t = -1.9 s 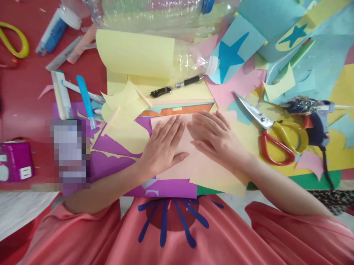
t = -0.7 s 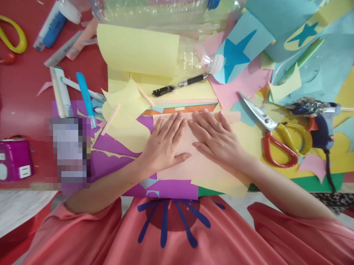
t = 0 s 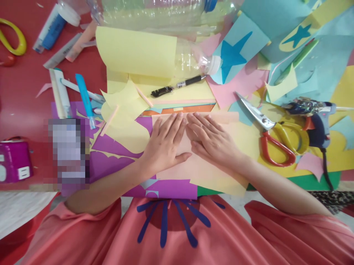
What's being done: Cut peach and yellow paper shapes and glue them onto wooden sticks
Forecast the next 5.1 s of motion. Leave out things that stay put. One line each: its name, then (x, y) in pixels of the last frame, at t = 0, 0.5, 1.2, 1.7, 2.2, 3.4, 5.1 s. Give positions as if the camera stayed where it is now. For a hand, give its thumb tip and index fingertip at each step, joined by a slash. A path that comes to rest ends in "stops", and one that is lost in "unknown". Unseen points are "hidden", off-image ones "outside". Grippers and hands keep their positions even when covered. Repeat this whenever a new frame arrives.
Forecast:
peach paper sheet: (193, 147) (193, 147) (194, 147) (194, 147) (194, 146) (193, 146) (175, 61)
left hand: (182, 150)/(179, 119) (182, 149)/(178, 118) (181, 149)/(178, 119) (181, 149)/(177, 120) (178, 146)/(176, 122) (162, 141)/(164, 122) (148, 110)/(152, 95)
right hand: (185, 139)/(176, 123) (185, 137)/(176, 122) (192, 137)/(191, 109) (222, 126)/(214, 120) (199, 130)/(192, 115) (244, 103)/(234, 97) (257, 142)/(266, 121)

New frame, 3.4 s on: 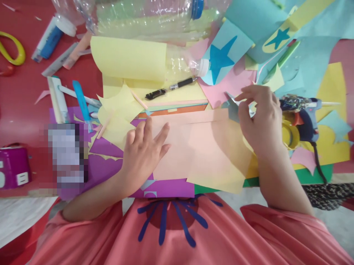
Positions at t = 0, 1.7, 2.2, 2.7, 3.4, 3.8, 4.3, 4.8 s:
peach paper sheet: (189, 146) (167, 65) (167, 69) (150, 63) (159, 70) (159, 69) (158, 69) (157, 68)
large scissors with red and yellow handles: (262, 124) (262, 125) (269, 132) (251, 170) (228, 165) (226, 166) (223, 166) (222, 166)
left hand: (158, 142)/(161, 123) (144, 113)/(148, 98) (168, 125)/(165, 126) (164, 122)/(155, 123) (165, 128)/(163, 126) stops
right hand: (235, 102)/(226, 97) (252, 139)/(259, 118) (253, 140)/(255, 129) (245, 183)/(233, 175) (221, 177)/(211, 174) (220, 173)/(210, 174) (215, 175)/(210, 173) (212, 176)/(207, 171)

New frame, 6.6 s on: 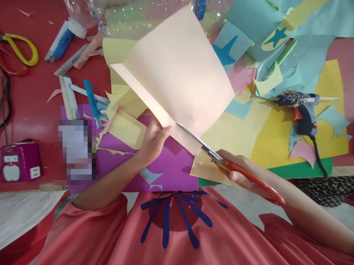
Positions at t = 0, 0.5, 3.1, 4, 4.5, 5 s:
peach paper sheet: (177, 77) (188, 85) (196, 97) (203, 104) (206, 108) (207, 110)
large scissors with red and yellow handles: (217, 158) (223, 160) (206, 153) (206, 151) (205, 151) (208, 154)
left hand: (165, 123)/(163, 117) (171, 123)/(164, 122) (160, 115)/(158, 106) (174, 125)/(164, 113) (175, 126)/(162, 110) (156, 113)/(157, 126)
right hand: (221, 173)/(207, 166) (230, 175)/(212, 172) (203, 162)/(192, 160) (215, 165)/(198, 164) (206, 165)/(193, 160) (207, 169)/(199, 165)

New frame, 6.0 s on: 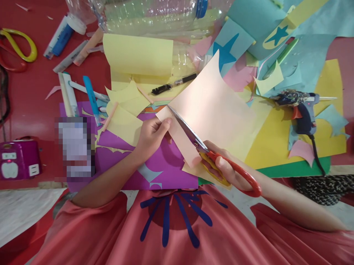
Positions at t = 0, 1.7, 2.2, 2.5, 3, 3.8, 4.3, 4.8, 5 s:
peach paper strip: (181, 141) (172, 146) (181, 137) (180, 140) (174, 148) (173, 153) (175, 149) (179, 145) (181, 142)
large scissors with red and yellow handles: (205, 148) (237, 111) (247, 110) (247, 110) (240, 111) (219, 115) (221, 111) stops
dark blue hot glue gun: (303, 106) (303, 106) (303, 106) (303, 106) (303, 106) (303, 106) (303, 106) (310, 98) (311, 97)
left hand: (170, 115)/(162, 136) (152, 111)/(156, 117) (172, 107)/(166, 103) (171, 106)/(164, 109) (174, 117)/(174, 119) (170, 121)/(164, 128) (173, 118)/(164, 125) (172, 112)/(168, 121) (177, 111)/(166, 114)
right hand: (207, 155)/(194, 160) (235, 118)/(226, 108) (186, 132)/(189, 141) (207, 114)/(201, 117) (230, 112)/(224, 108) (208, 117)/(202, 115) (280, 122)/(303, 117) (295, 107)/(305, 100) (214, 119)/(211, 126)

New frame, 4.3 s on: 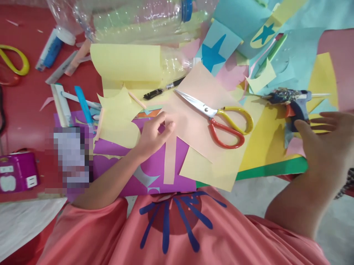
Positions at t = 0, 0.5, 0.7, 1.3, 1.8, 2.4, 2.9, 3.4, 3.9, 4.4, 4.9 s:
peach paper strip: (170, 153) (174, 148) (175, 146) (206, 95) (213, 112) (212, 117) (195, 113) (196, 116) (198, 116) (200, 118) (202, 117)
dark blue hot glue gun: (295, 104) (303, 95) (297, 96) stops
left hand: (167, 122)/(159, 130) (165, 116)/(162, 124) (169, 115)/(160, 119) (170, 123)/(166, 115) (148, 117)/(158, 107) (173, 129)/(168, 135) (165, 120)/(164, 113) (169, 121)/(166, 109) (167, 118)/(164, 111) (169, 121)/(167, 114) (165, 118)/(167, 112)
right hand: (277, 119)/(299, 113) (289, 104)/(299, 96) (207, 121)/(205, 128) (213, 87)/(212, 100) (186, 106)/(194, 126) (173, 130)/(187, 134) (177, 115)/(186, 131) (175, 113)/(185, 128) (177, 112)/(187, 129) stops

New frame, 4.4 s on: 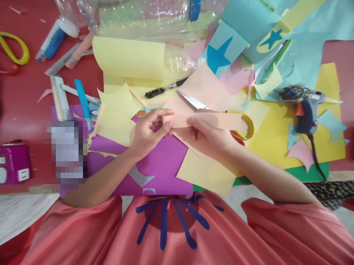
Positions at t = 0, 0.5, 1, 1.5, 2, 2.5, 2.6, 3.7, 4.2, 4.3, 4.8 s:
peach paper strip: (201, 121) (203, 120) (204, 120) (205, 119) (205, 118) (205, 118) (205, 118) (199, 122) (189, 121) (187, 121) (177, 131)
left hand: (169, 122)/(167, 114) (165, 118)/(168, 112) (165, 116)/(164, 111) (162, 118)/(160, 107) (164, 118)/(166, 116) (163, 117)/(168, 113) (163, 117)/(168, 112) (173, 121)/(172, 123) (171, 118)/(170, 123) (171, 119)/(171, 123) (173, 122)/(177, 120)
right hand: (179, 115)/(187, 131) (178, 115)/(187, 132) (179, 115)/(186, 131) (180, 112)/(187, 127) (181, 112)/(188, 129) (180, 111)/(189, 130) (180, 111)/(189, 130) (177, 125)/(183, 133) (182, 117)/(180, 125) (180, 117)/(179, 125) (176, 122)/(179, 132)

